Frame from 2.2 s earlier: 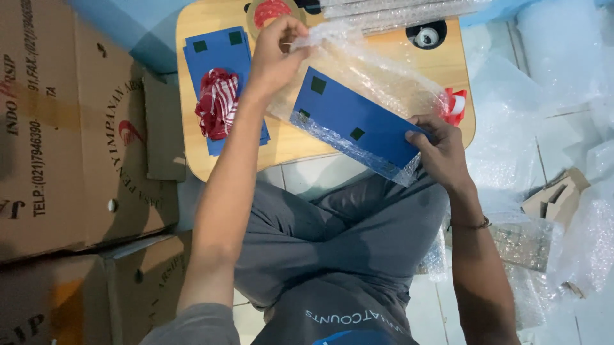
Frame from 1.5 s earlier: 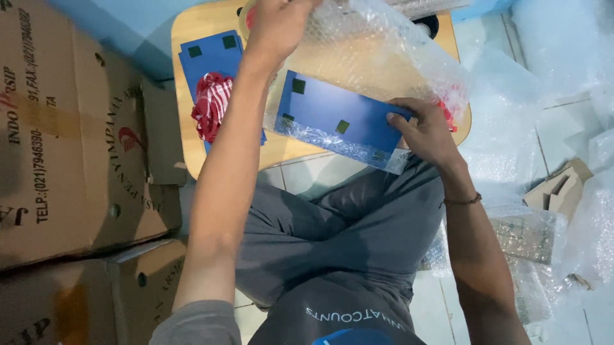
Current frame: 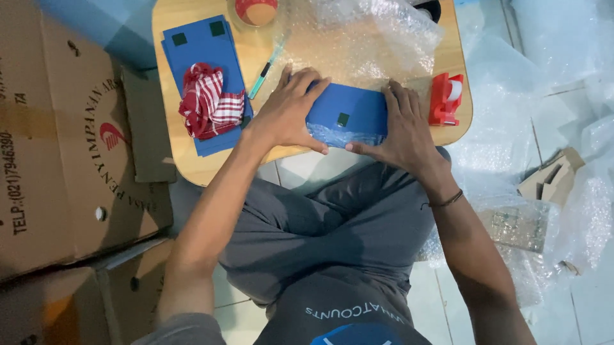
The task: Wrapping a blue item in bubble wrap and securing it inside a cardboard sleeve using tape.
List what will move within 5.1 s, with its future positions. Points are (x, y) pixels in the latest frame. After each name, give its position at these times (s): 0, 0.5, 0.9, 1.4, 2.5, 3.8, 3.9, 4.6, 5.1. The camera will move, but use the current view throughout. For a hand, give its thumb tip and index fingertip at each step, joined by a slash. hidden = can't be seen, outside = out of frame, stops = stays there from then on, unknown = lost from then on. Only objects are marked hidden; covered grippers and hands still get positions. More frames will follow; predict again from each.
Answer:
blue rectangular mirror panel: (345, 116) (347, 118) (347, 120) (348, 114) (338, 111) (335, 123) (335, 124) (333, 127) (332, 119)
clear bubble wrap sheet: (357, 67) (358, 67) (352, 69) (356, 72) (335, 133) (337, 140) (337, 137) (337, 140) (335, 127)
left hand: (327, 154)/(330, 79) (327, 156)/(327, 82) (327, 155)/(328, 83) (332, 147)/(325, 90) (313, 147)/(293, 110) (281, 158)/(267, 142) (282, 159)/(273, 142) (283, 168)/(275, 147) (317, 126)/(318, 108)
right hand: (344, 149)/(381, 93) (358, 132)/(383, 86) (392, 50)/outside (443, 61)/(439, 61) (356, 207)/(366, 199) (389, 162)/(390, 169) (390, 161)/(391, 166) (396, 164)/(413, 149) (365, 125)/(365, 106)

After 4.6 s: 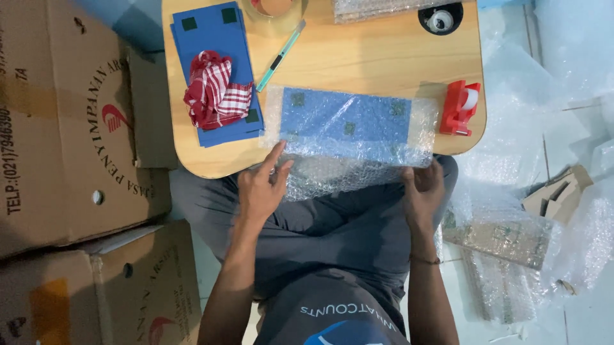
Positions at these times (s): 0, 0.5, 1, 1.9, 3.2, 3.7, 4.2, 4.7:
blue rectangular mirror panel: (344, 126) (346, 119) (348, 119) (346, 121) (361, 98) (359, 89) (354, 91) (351, 90)
clear bubble wrap sheet: (346, 139) (348, 127) (349, 122) (347, 125) (361, 98) (363, 89) (359, 91) (356, 90)
left hand: (289, 164)/(283, 142) (330, 125)/(332, 106) (346, 125)/(330, 83) (343, 124)/(322, 79) (316, 101)/(305, 56) (320, 77)/(309, 42) (347, 112)/(350, 100) (351, 101)/(357, 90)
right hand: (405, 168)/(424, 154) (380, 127)/(382, 107) (361, 126)/(376, 91) (351, 137)/(364, 98) (401, 122)/(421, 79) (360, 124)/(372, 90) (374, 104)/(373, 94) (375, 93)/(374, 91)

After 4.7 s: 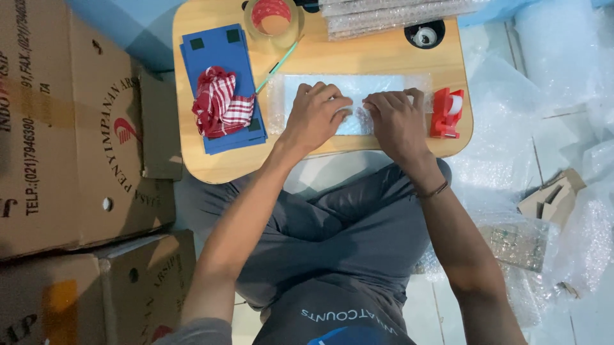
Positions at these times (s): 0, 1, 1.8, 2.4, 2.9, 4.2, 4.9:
blue rectangular mirror panel: (345, 103) (348, 105) (347, 106) (347, 106) (345, 108) (345, 115) (343, 113)
clear bubble wrap sheet: (350, 103) (351, 105) (351, 106) (351, 106) (349, 108) (350, 115) (348, 113)
left hand: (346, 112)/(351, 102) (353, 141)/(351, 120) (348, 142)/(353, 119) (351, 149)/(355, 130) (349, 156)/(354, 136) (351, 165)/(357, 146) (349, 164)/(354, 143)
right hand: (367, 104)/(366, 102) (353, 131)/(361, 115) (348, 127)/(363, 113) (347, 144)/(361, 113) (349, 146)/(360, 119) (373, 152)/(376, 134) (372, 152)/(374, 134)

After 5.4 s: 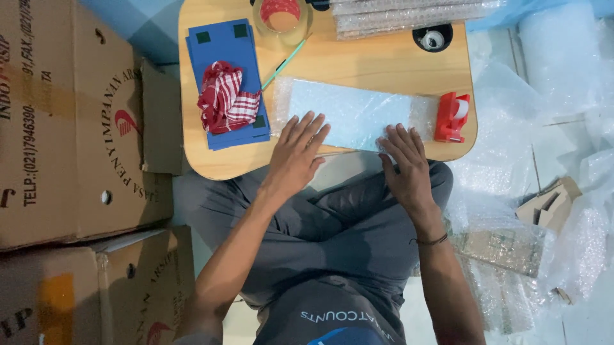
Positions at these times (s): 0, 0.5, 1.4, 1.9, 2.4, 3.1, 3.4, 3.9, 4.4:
blue rectangular mirror panel: (349, 116) (345, 130) (343, 140) (345, 141) (345, 140) (346, 130) (344, 122) (341, 122) (337, 123)
clear bubble wrap sheet: (354, 116) (350, 130) (348, 140) (349, 141) (350, 140) (351, 130) (350, 122) (347, 122) (342, 123)
left hand: (326, 158)/(330, 129) (317, 156)/(326, 137) (314, 159)/(326, 147) (336, 168)/(346, 157) (334, 163)/(349, 155) (343, 156)/(351, 142) (345, 151)/(350, 135) (344, 160)/(344, 145) (347, 166)/(344, 142)
right hand: (380, 154)/(378, 138) (384, 168)/(382, 157) (411, 163)/(426, 161) (408, 167)/(398, 170) (396, 165)/(387, 174) (389, 170)/(383, 170) (382, 177)/(380, 174) (361, 186)/(362, 184) (352, 187)/(354, 184)

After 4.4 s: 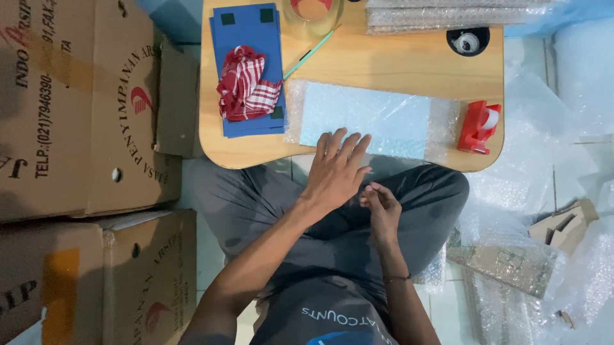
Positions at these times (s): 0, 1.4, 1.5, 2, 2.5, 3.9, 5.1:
blue rectangular mirror panel: (365, 121) (367, 119) (367, 120) (366, 123) (366, 123) (366, 123) (340, 113)
clear bubble wrap sheet: (370, 121) (372, 119) (372, 120) (372, 123) (372, 123) (372, 123) (337, 113)
creased brown cardboard sheet: (177, 100) (177, 100) (177, 100) (177, 100) (181, 99) (57, 124) (491, 79)
left hand: (368, 166)/(368, 141) (338, 147)/(334, 125) (337, 147)/(334, 125) (200, 140)/(184, 138) (196, 151)/(199, 151) outside (351, 163)/(358, 93)
right hand: (367, 187)/(369, 184) (361, 133)/(373, 105) (363, 135)/(374, 106) (378, 148)/(373, 137) (366, 198)/(364, 193) (372, 94)/(364, 68) (596, 112)/(570, 151)

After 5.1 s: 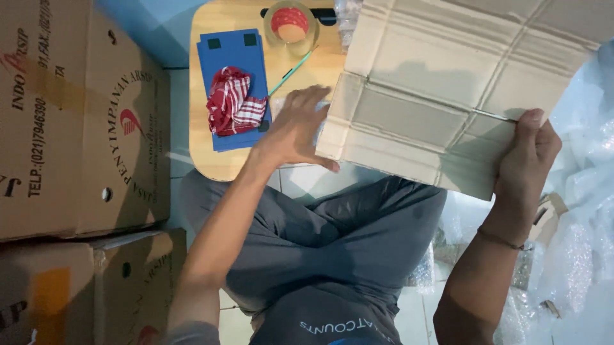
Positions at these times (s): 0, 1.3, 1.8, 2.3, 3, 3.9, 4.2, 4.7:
blue rectangular mirror panel: (321, 125) (348, 135) (341, 127) (344, 119) (342, 124) (340, 119) stops
clear bubble wrap sheet: (319, 125) (356, 136) (346, 128) (348, 119) (346, 124) (344, 119) stops
creased brown cardboard sheet: (451, 86) (348, 75) (339, 90) (343, 81) (338, 88) stops
left hand: (335, 169)/(337, 105) (337, 187)/(361, 110) (335, 174)/(354, 114) (344, 161)/(357, 104) (340, 146)/(347, 102) (319, 155)/(317, 143) (320, 148)/(321, 136) (323, 146)/(316, 146)
right hand: (539, 109)/(523, 144) (440, 118)/(422, 117) (447, 113)/(414, 111) (373, 188)/(390, 132) (361, 188)/(361, 118) (362, 150)/(363, 123) (362, 141)/(365, 122) (365, 138)/(366, 127)

